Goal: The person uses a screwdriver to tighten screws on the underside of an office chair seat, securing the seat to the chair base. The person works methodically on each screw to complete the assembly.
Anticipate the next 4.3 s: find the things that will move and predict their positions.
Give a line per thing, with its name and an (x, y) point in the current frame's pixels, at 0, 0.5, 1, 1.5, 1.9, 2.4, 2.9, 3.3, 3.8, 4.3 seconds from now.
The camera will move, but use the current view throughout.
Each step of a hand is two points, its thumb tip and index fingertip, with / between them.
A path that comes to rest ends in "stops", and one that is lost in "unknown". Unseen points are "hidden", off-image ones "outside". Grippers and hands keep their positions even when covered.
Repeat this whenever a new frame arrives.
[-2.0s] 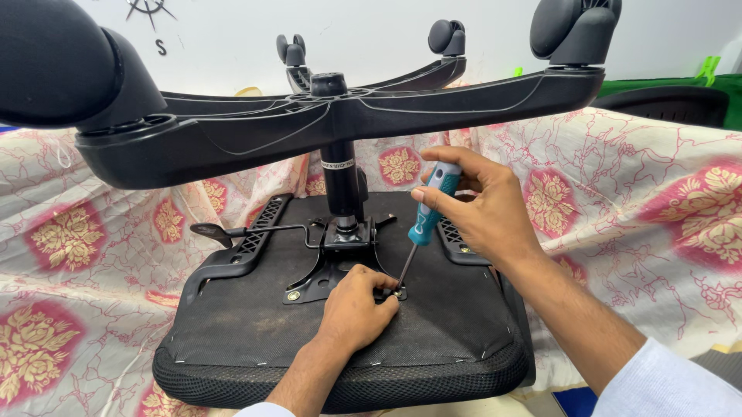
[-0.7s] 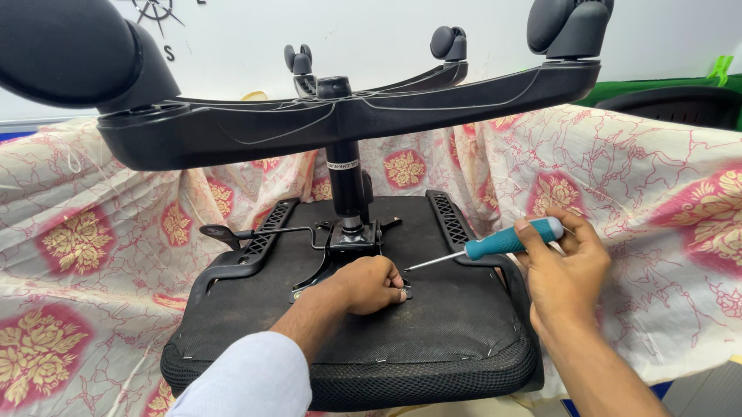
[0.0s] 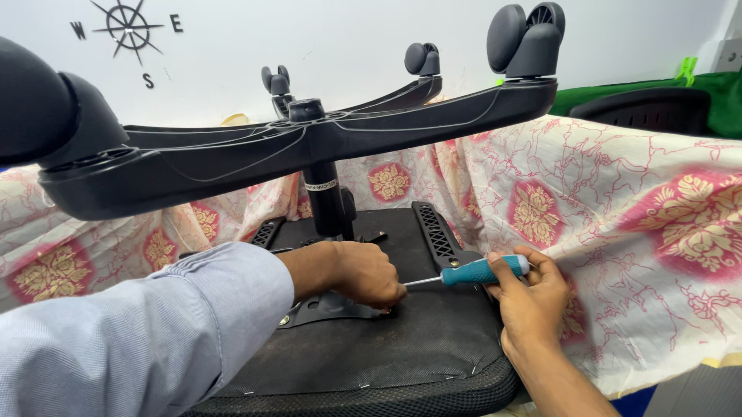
left hand: (386, 310)/(381, 294) (372, 318)/(380, 296) (381, 313)/(372, 301) (380, 317)/(399, 312) (378, 314)/(398, 310) (380, 312)/(380, 305) (387, 313)/(370, 308) (390, 312)/(375, 299) (393, 314)/(381, 301) (395, 314)/(378, 321)
right hand: (494, 259)/(515, 249) (490, 257)/(511, 249) (489, 257)/(507, 248) (486, 259)/(505, 250) stops

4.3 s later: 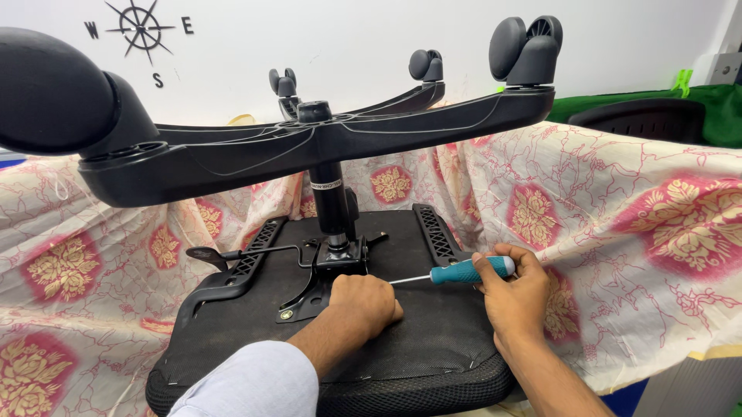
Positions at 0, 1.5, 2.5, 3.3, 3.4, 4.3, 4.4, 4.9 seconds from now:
left hand: (392, 309)/(375, 316) (393, 306)/(381, 299) (395, 305)/(377, 295) (384, 304)/(384, 302) (384, 306)/(387, 301) (385, 305)/(386, 296) (388, 304)/(389, 295) (378, 307)/(378, 298)

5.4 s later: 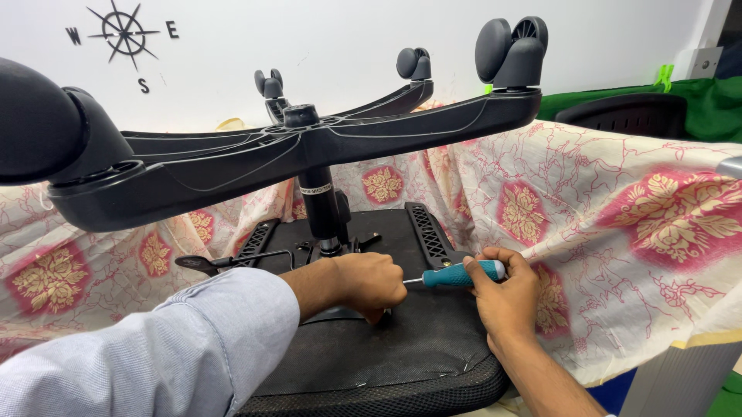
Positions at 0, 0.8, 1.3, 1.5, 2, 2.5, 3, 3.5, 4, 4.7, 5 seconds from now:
teal and white screwdriver: (442, 277) (444, 276) (441, 279) (442, 280) (442, 281) (439, 290) (415, 277) (413, 283) (411, 307) (414, 327) (414, 327)
left hand: (371, 318)/(375, 303) (369, 315)/(371, 301) (386, 315)/(392, 293) (383, 304)/(379, 285) (385, 309)/(376, 306) (388, 305)/(370, 301) (389, 304)/(380, 306) (391, 304)/(383, 304) (392, 301)/(375, 295) (362, 289)/(364, 271) (358, 291)/(366, 279)
right hand: (467, 260)/(481, 252) (466, 260)/(482, 251) (466, 259)/(479, 252) (466, 259)/(478, 254) (466, 259)/(478, 255) (466, 260)/(484, 253) (446, 214)/(457, 208) (455, 217)/(476, 218) (427, 294)/(442, 258) (400, 307)/(389, 289) (388, 314)/(388, 306)

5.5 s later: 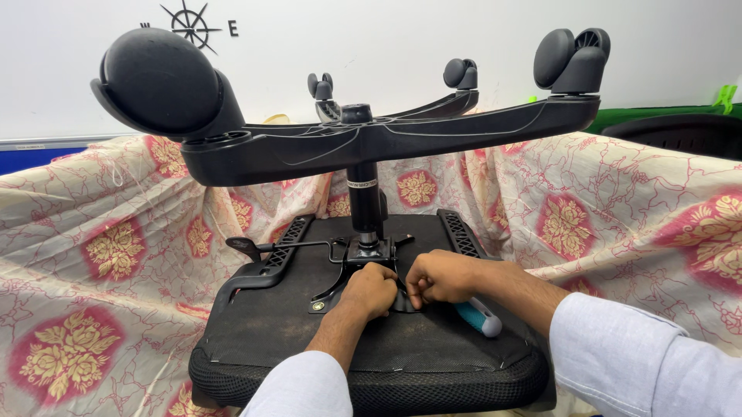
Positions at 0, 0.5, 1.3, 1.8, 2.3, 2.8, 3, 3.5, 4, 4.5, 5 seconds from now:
teal and white screwdriver: (460, 307) (460, 307) (460, 307) (460, 307) (460, 307) (460, 307) (460, 307) (460, 307) (465, 281) stops
left hand: (386, 285)/(395, 278) (386, 283)/(395, 277) (387, 281)/(397, 279) (386, 284)/(397, 284) (416, 307)/(397, 288) (420, 305)/(404, 297) (418, 303)/(405, 301) (423, 303)/(396, 293) (429, 287)/(406, 293) (405, 301)/(423, 297) (413, 303)/(414, 291)
right hand: (425, 302)/(421, 308) (417, 306)/(416, 302) (424, 310)/(421, 299) (427, 304)/(415, 298) (422, 309)/(406, 286) (423, 299)/(415, 287) (423, 276)/(417, 263) (431, 291)/(451, 267) (438, 299)/(450, 276) (437, 297)/(449, 283) (439, 298)/(448, 286)

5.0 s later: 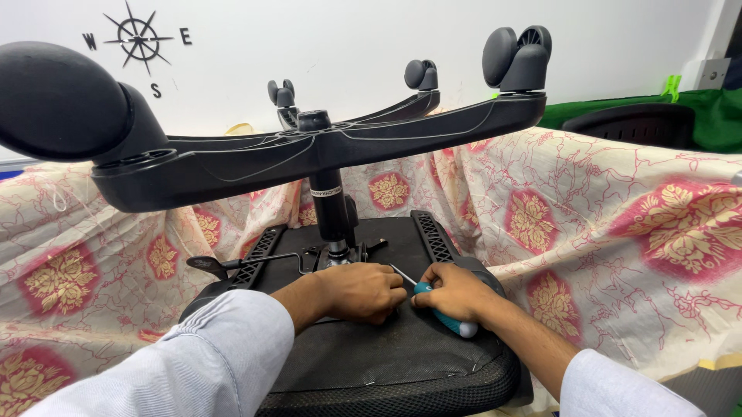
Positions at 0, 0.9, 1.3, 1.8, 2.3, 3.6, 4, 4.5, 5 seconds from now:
small metal bolt: hidden hidden hidden (390, 311) (389, 311) hidden hidden (389, 278) (366, 264)
left hand: (389, 313)/(390, 300) (404, 314)/(386, 311) (403, 306)/(381, 310) (377, 301)/(369, 302) (379, 303)/(394, 310) (396, 293)/(378, 297) (389, 285)/(374, 294) (387, 279)/(390, 272) (366, 262)/(373, 260)

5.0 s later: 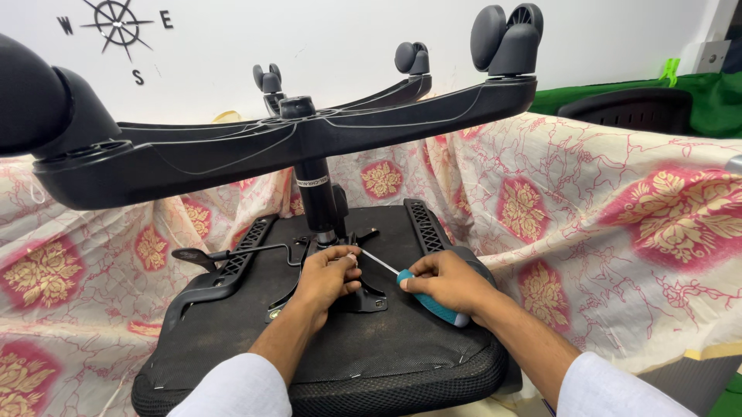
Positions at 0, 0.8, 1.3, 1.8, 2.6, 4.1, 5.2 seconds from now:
teal and white screwdriver: (412, 284) (267, 303) (200, 360) (166, 405) outside (175, 260) (248, 238)
small metal bolt: (351, 258) (245, 289) (228, 347) (214, 398) hidden hidden hidden
left hand: (351, 256)/(359, 253) (245, 289)/(250, 285) (187, 357)/(189, 341) (209, 401)/(214, 390) outside (244, 297)/(256, 284) (270, 303)/(271, 295)
right hand: (404, 286)/(407, 281) (264, 294)/(256, 314) (197, 350)/(192, 364) outside/(167, 401) outside (155, 273)/(183, 240) (240, 211)/(269, 176)

